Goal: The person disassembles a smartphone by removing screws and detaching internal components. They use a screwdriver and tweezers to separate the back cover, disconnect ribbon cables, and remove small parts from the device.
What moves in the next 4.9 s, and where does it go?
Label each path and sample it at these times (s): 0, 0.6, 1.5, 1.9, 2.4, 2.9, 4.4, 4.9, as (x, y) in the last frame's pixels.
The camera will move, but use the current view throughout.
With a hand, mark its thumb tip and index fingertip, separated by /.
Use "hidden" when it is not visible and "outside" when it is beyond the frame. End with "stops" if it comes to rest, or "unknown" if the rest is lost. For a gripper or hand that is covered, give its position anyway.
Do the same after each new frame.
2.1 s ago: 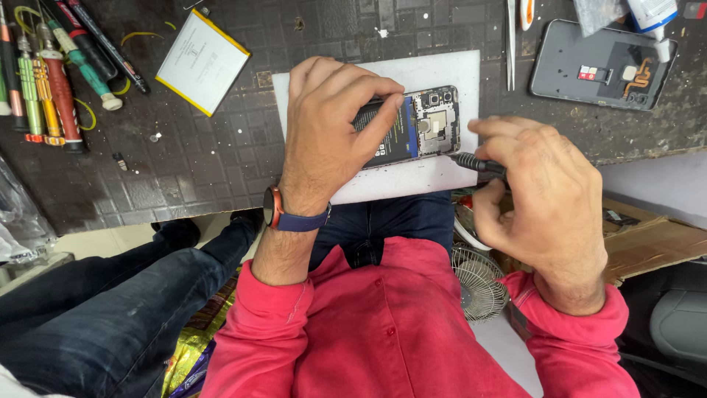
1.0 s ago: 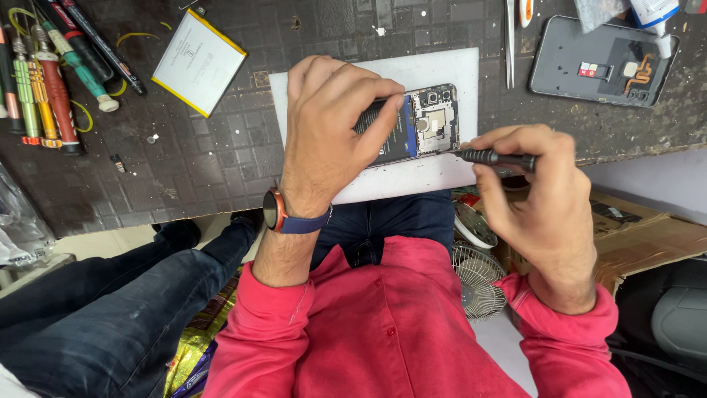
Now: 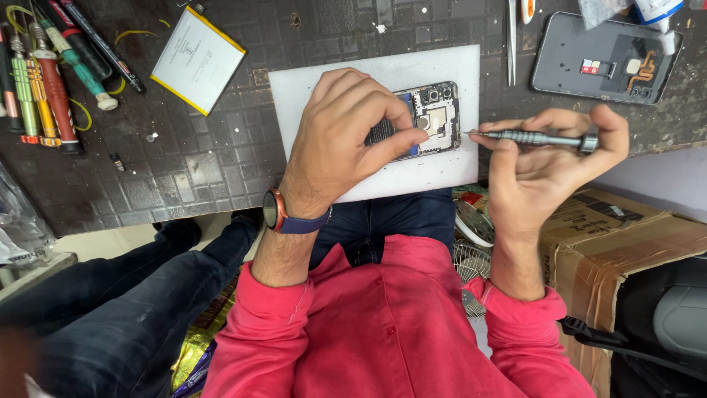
dark grey metal precision screwdriver: (535, 138) (537, 140) (522, 94) (516, 91) (488, 79) (500, 79) (507, 78) (509, 95)
left hand: (422, 137)/(395, 126) (413, 137)/(389, 121) (412, 136)/(386, 124) (410, 137)/(384, 127) (413, 136)/(390, 127) (413, 138)/(387, 129) (408, 136)/(409, 113) (409, 131)/(408, 96)
right hand: (506, 134)/(589, 116) (508, 135)/(594, 122) (497, 92)/(571, 73) (490, 93)/(546, 67) (452, 80)/(489, 57) (480, 87)/(507, 64) (478, 83)/(523, 59) (493, 99)/(539, 75)

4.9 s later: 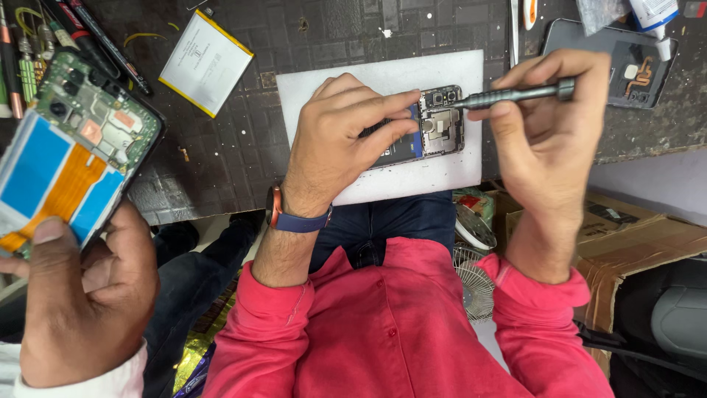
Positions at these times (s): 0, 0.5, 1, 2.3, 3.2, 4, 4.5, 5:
dark grey metal precision screwdriver: (514, 95) (490, 100) (523, 103) (475, 113) (485, 98) (482, 101) (498, 93) (493, 94)
left hand: (415, 130)/(415, 95) (408, 122)/(405, 108) (403, 107)/(399, 98) (407, 113)/(401, 99) stops
right hand: (498, 99)/(543, 75) (477, 106)/(515, 83) (505, 102)/(564, 83) (446, 107)/(484, 100) (467, 101)/(488, 79) (470, 121)/(493, 84) (484, 98)/(513, 69) (481, 95)/(522, 62)

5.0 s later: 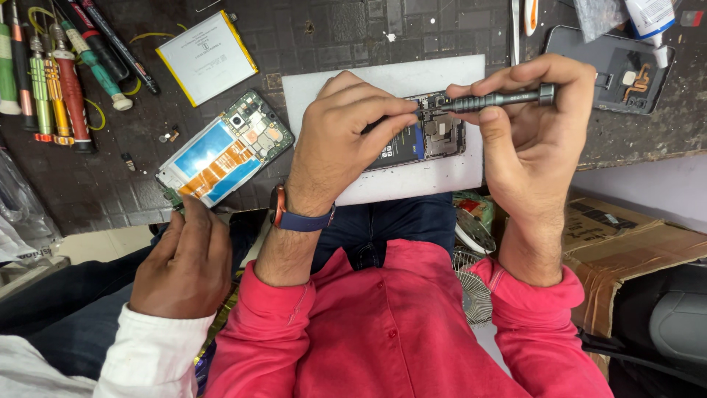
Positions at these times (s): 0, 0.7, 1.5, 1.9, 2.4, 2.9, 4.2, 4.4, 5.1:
dark grey metal precision screwdriver: (497, 99) (685, 114) outside outside outside (704, 125) hidden hidden hidden
opened smartphone with black battery: (409, 132) (408, 129) (396, 129) (396, 129) (396, 129) (396, 129) (408, 139) (408, 140) (586, 96)
left hand: (411, 121)/(408, 107) (409, 122)/(403, 110) (206, 199)/(203, 183) (212, 199)/(210, 186) (223, 196)/(220, 184) (198, 227)/(191, 228) (181, 212)/(172, 221) (185, 210)/(186, 223) (187, 182)/(181, 199)
right hand: (486, 100)/(526, 69) (674, 122)/outside (681, 137)/(703, 133) (684, 136)/(701, 131) (685, 138)/(699, 130) (694, 134)/outside (422, 192)/(421, 107) (412, 184)/(412, 96) (561, 143)/(608, 63)

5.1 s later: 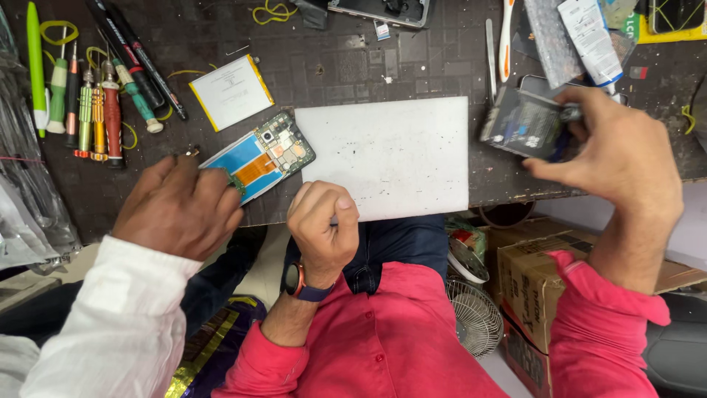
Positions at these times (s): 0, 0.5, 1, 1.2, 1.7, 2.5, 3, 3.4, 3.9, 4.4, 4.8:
dark grey metal precision screwdriver: hidden hidden hidden (684, 59) (673, 89) stops
opened smartphone with black battery: (547, 126) (579, 108) stops
opened smartphone with blue strips and orange ribbon cable: (254, 160) (254, 160) (254, 160) (254, 160) (254, 160) (254, 173) (254, 174) (238, 159) (382, 141) (405, 159) (400, 161)
left hand: (199, 189)/(193, 203) (351, 191)/(351, 202) (351, 196)/(349, 207) (353, 196)/(351, 204) (354, 205)/(350, 211) (260, 214)/(206, 150) (250, 210)/(219, 157) (259, 198)/(195, 151) (402, 196)/(345, 126) (377, 168)/(376, 142) (371, 203)/(354, 165)
right hand: (530, 167)/(565, 100) (563, 147)/(604, 86) (668, 111)/(662, 93) (679, 86)/(674, 77) (670, 119)/(665, 113) (460, 180)/(465, 173) stops

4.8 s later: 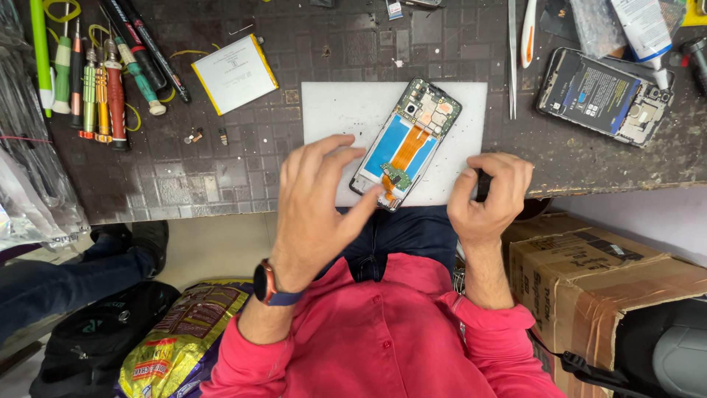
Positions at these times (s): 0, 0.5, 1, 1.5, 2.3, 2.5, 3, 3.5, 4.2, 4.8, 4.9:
left hand: (375, 189)/(359, 149) (389, 200)/(367, 153) (392, 200)/(368, 153) (402, 222)/(370, 143) (373, 202)/(368, 129) (368, 202)/(366, 127) (345, 197)/(358, 131) (338, 191)/(341, 132) outside outside outside

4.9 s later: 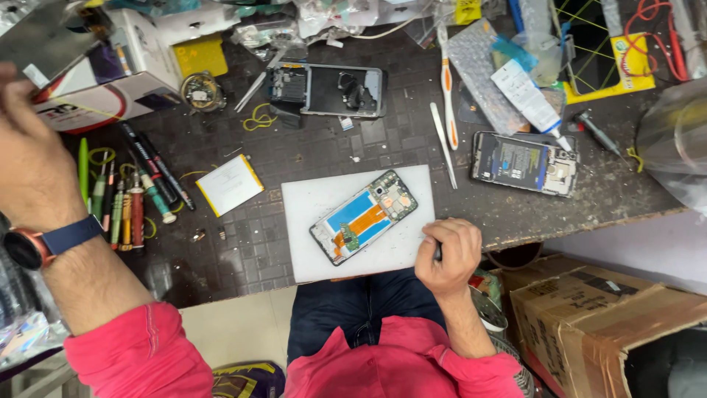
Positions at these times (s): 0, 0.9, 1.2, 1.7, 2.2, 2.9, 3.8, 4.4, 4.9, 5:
white and blue glue tube: (527, 97) (527, 97) (527, 97) (527, 97) (527, 97) (500, 64) (516, 84) (507, 85) (513, 72) (513, 72)
clear bubble wrap pouch: (484, 75) (484, 75) (484, 75) (484, 75) (484, 75) (490, 53) hidden (467, 63) stops
grey phone display panel with white tab: (46, 40) (72, 63) hidden hidden hidden hidden hidden hidden hidden hidden
left hand: (36, 97)/(26, 85) (67, 83)/(56, 69) (26, 78)/(30, 82) (53, 132)/(31, 92) (315, 222)/(306, 196) (300, 213)/(302, 199) stops
right hand: (431, 235)/(430, 228) (431, 233)/(428, 230) (430, 231)/(426, 228) (431, 230)/(426, 227) (473, 207)/(480, 203) (510, 81)/(516, 61) unknown

